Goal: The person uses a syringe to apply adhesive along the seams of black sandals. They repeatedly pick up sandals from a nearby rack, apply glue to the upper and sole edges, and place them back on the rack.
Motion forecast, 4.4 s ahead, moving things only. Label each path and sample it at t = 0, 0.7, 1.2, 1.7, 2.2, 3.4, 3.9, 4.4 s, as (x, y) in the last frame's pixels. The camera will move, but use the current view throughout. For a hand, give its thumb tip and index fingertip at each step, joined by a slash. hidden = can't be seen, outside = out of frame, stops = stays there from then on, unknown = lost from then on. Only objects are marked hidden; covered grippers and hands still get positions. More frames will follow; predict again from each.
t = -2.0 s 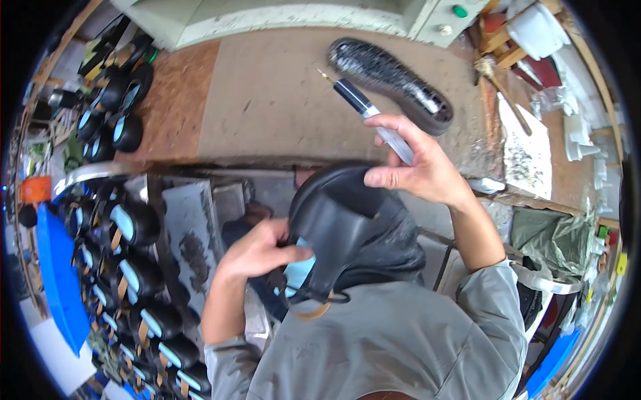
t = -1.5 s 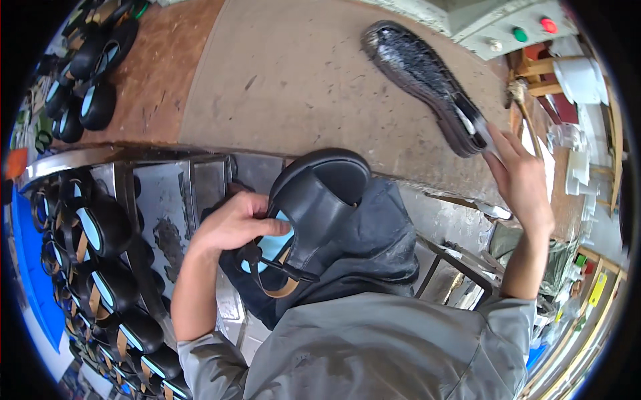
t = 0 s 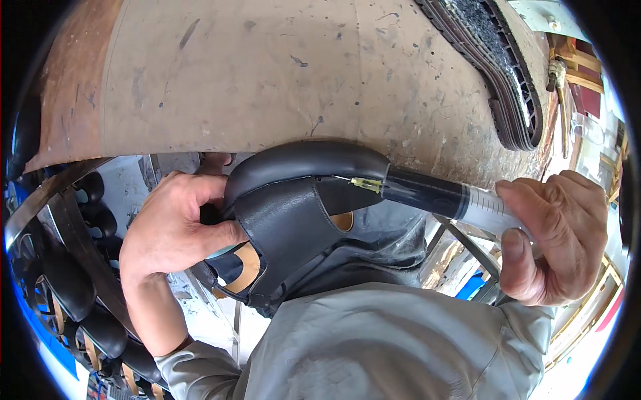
glue syringe: (453, 201) (466, 210) (478, 212) (481, 216) (479, 219) (471, 246) (463, 260) (457, 269)
black sandal with blue insole: (290, 218) (303, 217) (313, 215) (319, 214) (314, 211) (334, 222) (338, 224) (335, 220)
left hand: (243, 233)/(242, 205) (265, 242)/(263, 216) (288, 248)/(285, 227) (302, 247)/(301, 226) (304, 241)/(302, 208) (345, 250)/(360, 215) (355, 253)/(373, 221) (349, 252)/(368, 224)
right hand: (505, 237)/(513, 187) (509, 243)/(518, 208) (515, 242)/(521, 211) (516, 246)/(520, 215) (514, 251)/(516, 221) (502, 265)/(506, 240) (493, 279)/(496, 257) (483, 287)/(487, 266)

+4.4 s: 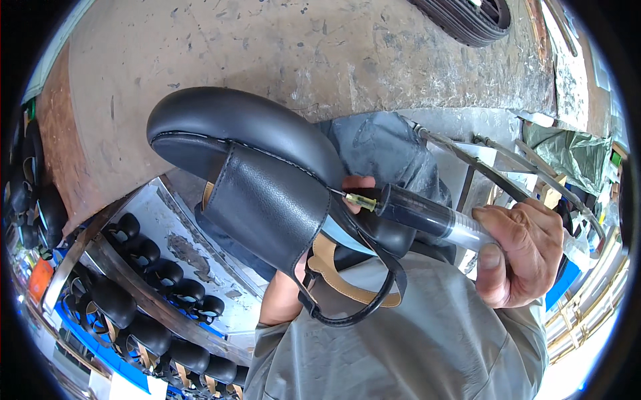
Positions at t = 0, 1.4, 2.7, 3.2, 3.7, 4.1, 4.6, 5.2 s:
glue syringe: (441, 222) (439, 243) (432, 5) outside outside outside outside outside
black sandal with blue insole: (280, 195) (278, 198) (250, 242) (269, 300) hidden hidden hidden hidden
left hand: (302, 225)/(326, 189) (313, 219)/(336, 192) (265, 284)/(262, 234) (266, 314)/(262, 307) (246, 316)/(247, 314) (260, 312)/(262, 311) (84, 231)/(72, 229) unknown
right hand: (484, 244)/(487, 212) (480, 264)/(483, 237) (455, 51)/(431, 26) unknown

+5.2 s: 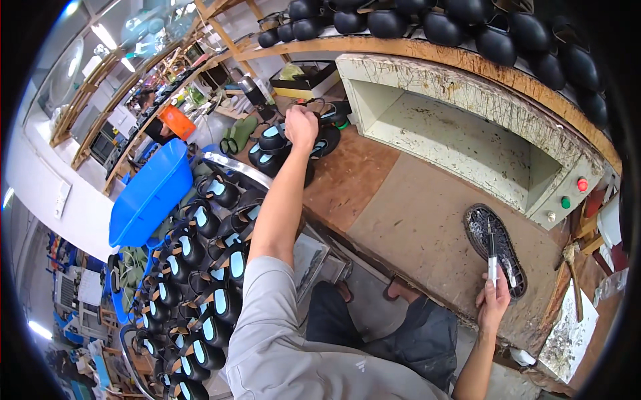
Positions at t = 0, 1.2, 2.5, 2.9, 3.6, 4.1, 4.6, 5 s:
glue syringe: (492, 260) (497, 258) (445, 272) (511, 252) (432, 317) (431, 313) (432, 319) (433, 325)
black sandal with blue insole: (312, 115) (369, 226) (400, 276) (382, 264) (377, 268) (376, 268) (377, 273) (380, 273)
left hand: (307, 113)/(301, 111) (369, 246)/(346, 234) (403, 307)/(398, 279) (392, 291)/(384, 276) (393, 297)/(384, 273) (391, 298)/(388, 277) (384, 297)/(383, 273) (386, 293)/(386, 272)
right hand: (490, 281)/(496, 266) (490, 279)/(502, 261) (424, 294)/(453, 272) (510, 260)/(518, 250) (434, 335)/(448, 315) (437, 323)/(448, 310) (444, 327)/(453, 316) (443, 334)/(454, 323)

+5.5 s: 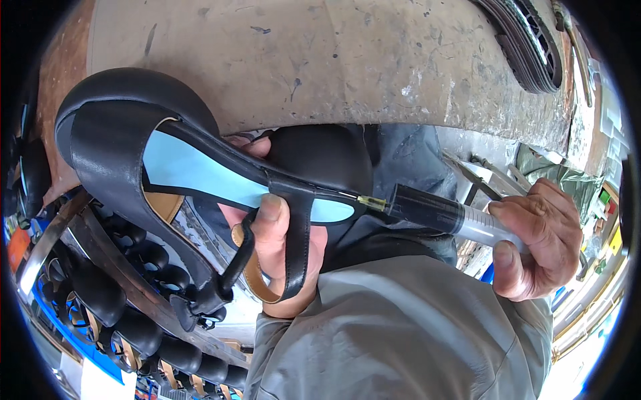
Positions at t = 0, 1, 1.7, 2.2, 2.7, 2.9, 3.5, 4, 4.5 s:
glue syringe: (438, 222) (442, 237) (474, 208) (615, 172) (500, 81) (538, 6) (557, 147) (459, 174) (476, 207)
black sandal with blue insole: (215, 175) (238, 181) (253, 198) (275, 299) (345, 230) (305, 194) (314, 182) (314, 189) (315, 190)
left hand: (263, 198)/(249, 143) (244, 199)/(250, 146) (252, 221)/(250, 155) (245, 290)/(213, 213) (332, 265)/(327, 229) (302, 228)/(301, 200) (298, 215)/(287, 190) (299, 217)/(285, 192) (306, 219)/(299, 195)

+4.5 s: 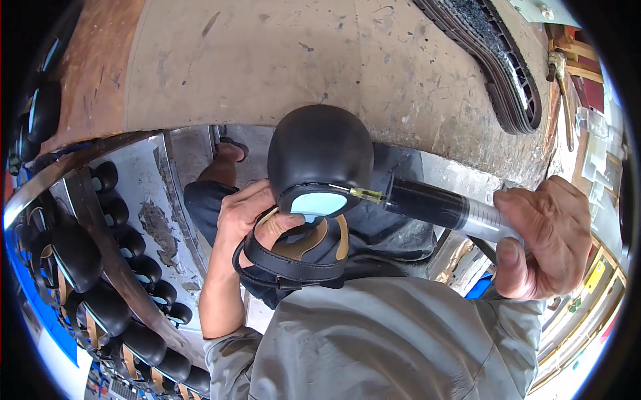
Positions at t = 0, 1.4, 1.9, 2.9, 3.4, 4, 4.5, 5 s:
glue syringe: (453, 211) (457, 223) (458, 224) (449, 233) (444, 243) (446, 252) (454, 252) (459, 262)
black sandal with blue insole: (312, 195) (308, 194) (310, 195) (309, 197) (300, 203) (302, 205) (305, 205) (293, 211)
left hand: (301, 220)/(298, 198) (308, 229)/(313, 206) (323, 232)/(323, 218) (309, 233)/(317, 221) (309, 218)/(319, 204) (295, 234)/(306, 215) (288, 245)/(302, 224) (274, 261)/(288, 238)
right hand: (496, 247)/(508, 197) (496, 252)/(504, 214) (494, 249)/(500, 219) (486, 258)/(491, 225) (478, 263)/(481, 235) (479, 271)/(485, 243) (487, 270)/(494, 244) (491, 277)/(497, 254)

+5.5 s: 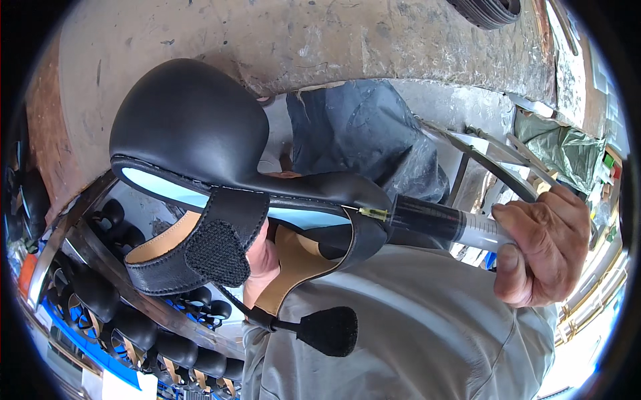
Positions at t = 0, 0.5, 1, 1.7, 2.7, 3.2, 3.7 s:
glue syringe: (456, 226) (466, 236) (479, 248) (481, 244) (324, 4) hidden (457, 50)
black sandal with blue insole: (245, 198) (256, 198) (269, 198) (276, 191) (316, 254) (261, 172) (221, 180)
left hand: (230, 239)/(242, 203) (221, 217)/(233, 176) (208, 216)/(226, 159) (217, 208)/(253, 153) (231, 287)/(267, 240) (249, 221)/(243, 223) (196, 211)/(186, 205)
right hand: (502, 243)/(509, 211) (507, 253)/(513, 222) (513, 264)/(518, 237) (511, 261)/(513, 240) (429, 175)/(395, 65) unknown

